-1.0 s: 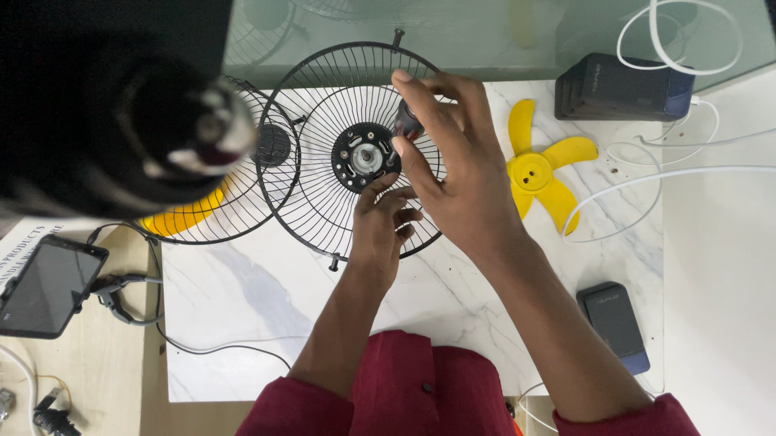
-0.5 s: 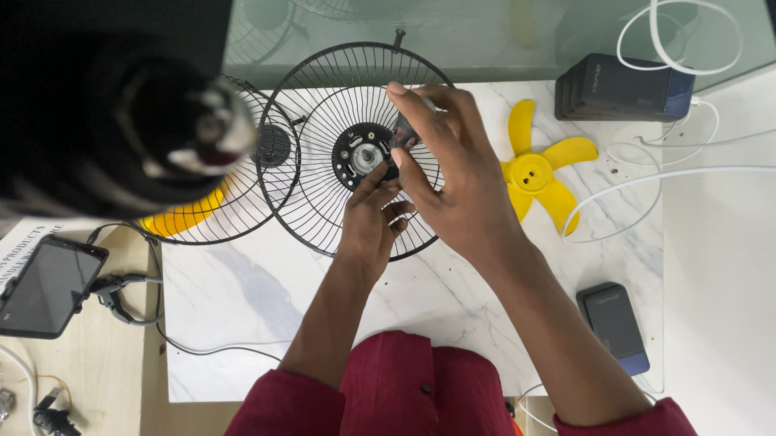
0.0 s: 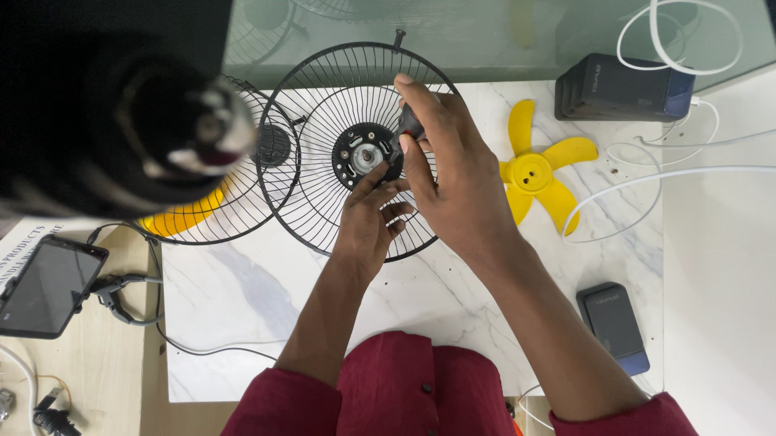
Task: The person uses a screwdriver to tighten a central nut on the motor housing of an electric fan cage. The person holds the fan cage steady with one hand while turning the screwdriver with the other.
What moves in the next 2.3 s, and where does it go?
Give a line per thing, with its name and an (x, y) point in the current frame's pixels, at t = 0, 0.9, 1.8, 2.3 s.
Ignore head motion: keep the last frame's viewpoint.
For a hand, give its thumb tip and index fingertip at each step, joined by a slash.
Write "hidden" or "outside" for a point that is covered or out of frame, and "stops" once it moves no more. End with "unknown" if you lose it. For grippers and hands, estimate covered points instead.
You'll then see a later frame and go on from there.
black and red screwdriver: (400, 148) (447, 126) (471, 154) (471, 154)
left hand: (392, 191)/(388, 165) (392, 187)/(393, 177) (388, 172)/(375, 166) (381, 177)/(381, 164)
right hand: (403, 139)/(406, 86) (452, 132)/(495, 86) (492, 156)/(531, 125) (495, 153)/(532, 127)

